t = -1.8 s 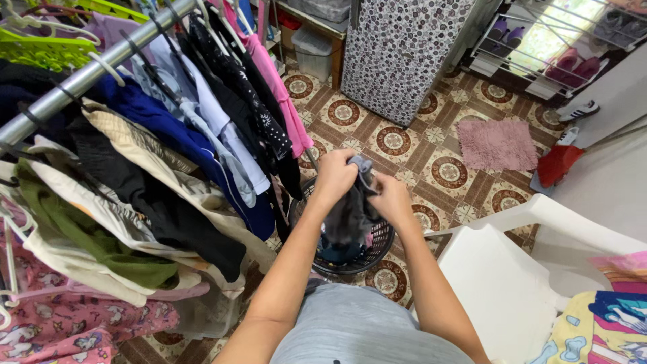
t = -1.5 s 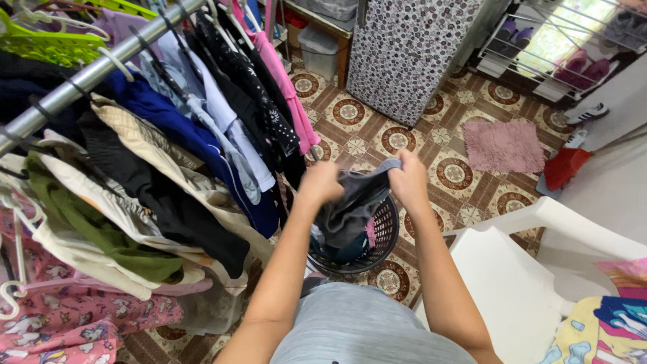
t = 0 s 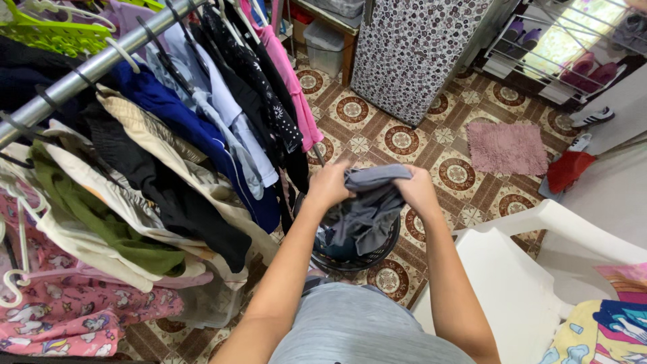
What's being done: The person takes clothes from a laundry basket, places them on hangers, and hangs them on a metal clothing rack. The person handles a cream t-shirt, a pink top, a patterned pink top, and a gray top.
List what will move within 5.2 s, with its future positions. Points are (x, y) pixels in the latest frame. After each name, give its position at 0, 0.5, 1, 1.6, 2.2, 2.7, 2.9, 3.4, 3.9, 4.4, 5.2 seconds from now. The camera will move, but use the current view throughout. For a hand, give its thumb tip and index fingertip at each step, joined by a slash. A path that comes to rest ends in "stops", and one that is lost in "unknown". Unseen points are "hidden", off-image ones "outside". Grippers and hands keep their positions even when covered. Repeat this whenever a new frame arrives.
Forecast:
left hand: (353, 193)/(347, 170) (368, 196)/(362, 181) (364, 179)/(366, 175) (349, 180)/(348, 178) (343, 179)/(337, 176) (347, 187)/(343, 175) (345, 177)/(344, 172) (350, 184)/(352, 174) (370, 193)/(375, 178) (364, 178)/(370, 180) (360, 181)/(364, 174)
right hand: (392, 178)/(387, 172) (395, 186)/(392, 186) (383, 191)/(391, 182) (375, 201)/(381, 187) (376, 198)/(393, 184) (380, 191)/(382, 178) (376, 197)/(396, 186) (377, 187)/(378, 172) (389, 184)/(388, 170) (391, 189)/(392, 178) (385, 186)/(386, 174)

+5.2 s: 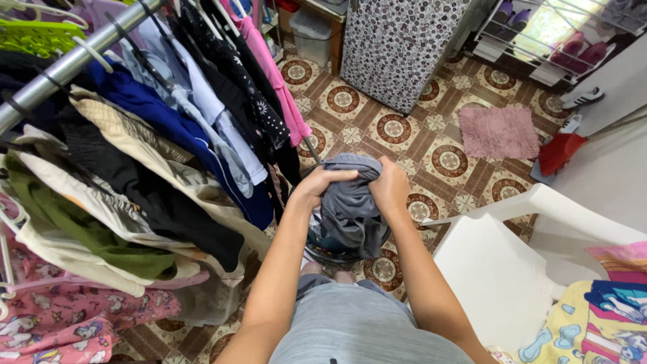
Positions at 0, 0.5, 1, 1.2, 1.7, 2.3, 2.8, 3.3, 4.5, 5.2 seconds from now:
gray pants: (353, 201) (346, 188) (359, 197) (357, 190) (355, 198) (351, 189) (347, 178) (349, 176) (365, 192) (352, 201)
left hand: (352, 175)/(356, 168) (330, 168)/(328, 159) (347, 169)/(337, 166) (342, 171)/(337, 163) (348, 175)/(354, 176) (356, 180)/(365, 181) (320, 156)/(323, 160) (305, 140)/(305, 151) (314, 158)/(320, 157) (342, 187)/(344, 163)
right hand: (377, 179)/(378, 167) (357, 182)/(368, 164) (369, 175)/(370, 161) (361, 173)/(359, 164) (361, 167)/(373, 165) (372, 162)/(376, 179) (457, 148)/(443, 155) (520, 170)/(516, 172) (420, 169)/(418, 178) (357, 177)/(359, 165)

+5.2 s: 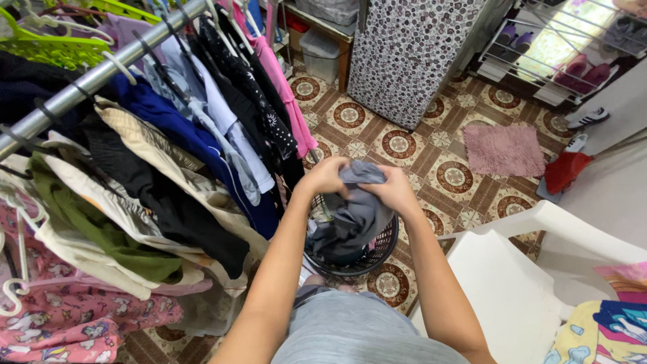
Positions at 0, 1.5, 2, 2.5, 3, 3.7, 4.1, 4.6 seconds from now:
left hand: (347, 196)/(348, 173) (331, 183)/(337, 174) (345, 168)/(349, 167) (327, 185)/(329, 173) (356, 207)/(348, 185) (339, 186)/(339, 177) (362, 203)/(366, 186) (357, 184)/(360, 176)
right hand: (361, 186)/(363, 174) (366, 186)/(363, 176) (389, 190)/(386, 181) (370, 198)/(369, 173) (375, 192)/(381, 190) (361, 191)/(358, 187) (378, 185)/(385, 183) (375, 189)/(381, 181)

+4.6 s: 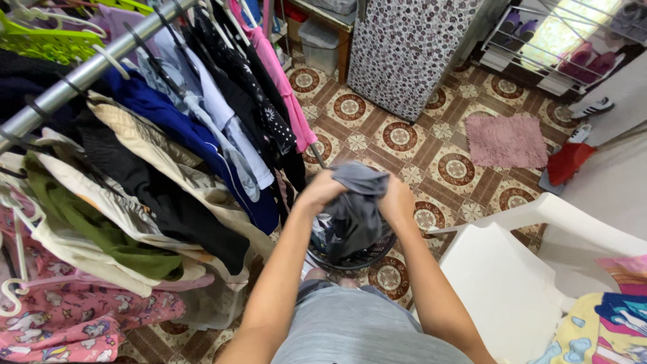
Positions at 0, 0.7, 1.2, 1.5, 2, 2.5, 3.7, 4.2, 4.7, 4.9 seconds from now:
left hand: (357, 182)/(361, 173) (360, 188)/(364, 183) (334, 182)/(333, 173) (368, 200)/(375, 187) (350, 178)/(354, 174) (334, 186)/(333, 175) (354, 200)/(345, 178) (348, 180)/(348, 177) (354, 205)/(357, 188) (349, 203)/(346, 189)
right hand: (376, 186)/(382, 178) (380, 184)/(380, 177) (361, 187)/(370, 172) (383, 183)/(384, 177) (374, 188)/(378, 174) (357, 189)/(364, 168) (374, 189)/(375, 183) (367, 185)/(378, 182) (373, 199)/(370, 191) (377, 201)/(370, 192)

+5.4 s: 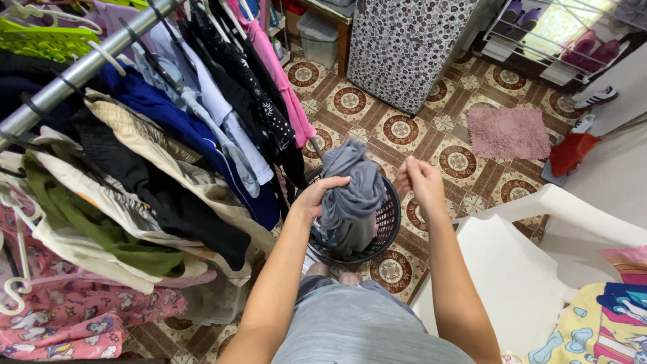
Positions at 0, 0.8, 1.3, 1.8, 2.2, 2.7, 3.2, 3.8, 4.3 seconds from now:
gray pants: (352, 195) (355, 185) (343, 192) (356, 199) (356, 210) (350, 208) (257, 284) outside outside
left hand: (346, 179)/(358, 181) (312, 164)/(313, 179) (318, 150)/(326, 158) (331, 147)/(332, 154) (341, 130)/(368, 156) (350, 191)/(362, 199) (197, 274)/(171, 276) outside/(114, 362) outside
right hand: (400, 160)/(394, 172) (441, 159)/(442, 144) (422, 176)/(436, 161) (410, 174)/(405, 173) (387, 184)/(388, 149) (382, 157)/(370, 133) (354, 194)/(348, 186) (281, 290)/(262, 290) (229, 322)/(202, 307)

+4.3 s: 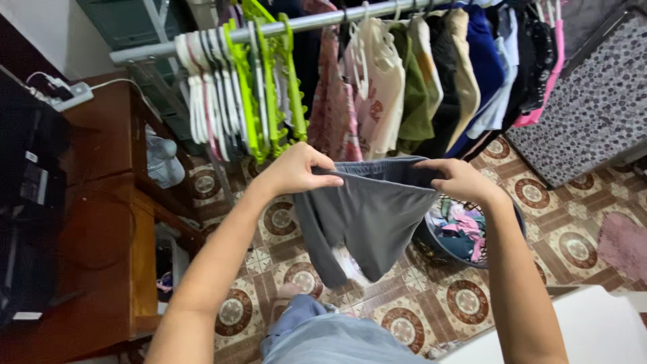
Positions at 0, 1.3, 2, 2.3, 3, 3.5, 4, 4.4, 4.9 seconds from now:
gray pants: (361, 214) (273, 219) (332, 239) (349, 240) (353, 227) (344, 215) (366, 213) (389, 230) (400, 238)
white plastic hanger: (262, 99) (291, 112) (462, 216) (460, 241) (420, 220) (404, 192) (398, 183) (406, 187) (430, 201)
left hand: (337, 185)/(332, 176) (302, 197)/(301, 195) (360, 216)/(365, 213) (378, 226)/(384, 222) (400, 206)/(383, 200) (379, 180)/(372, 174) (368, 163)/(362, 159) (374, 168)/(368, 165) (396, 184)/(382, 188)
right hand: (436, 186)/(416, 167) (283, 84)/(293, 76) (492, 226)/(491, 215) (482, 242)/(475, 240) (424, 226)/(421, 224) (400, 199)/(398, 203) (407, 245)/(410, 245) (487, 270)/(493, 271) (471, 215)/(484, 198)

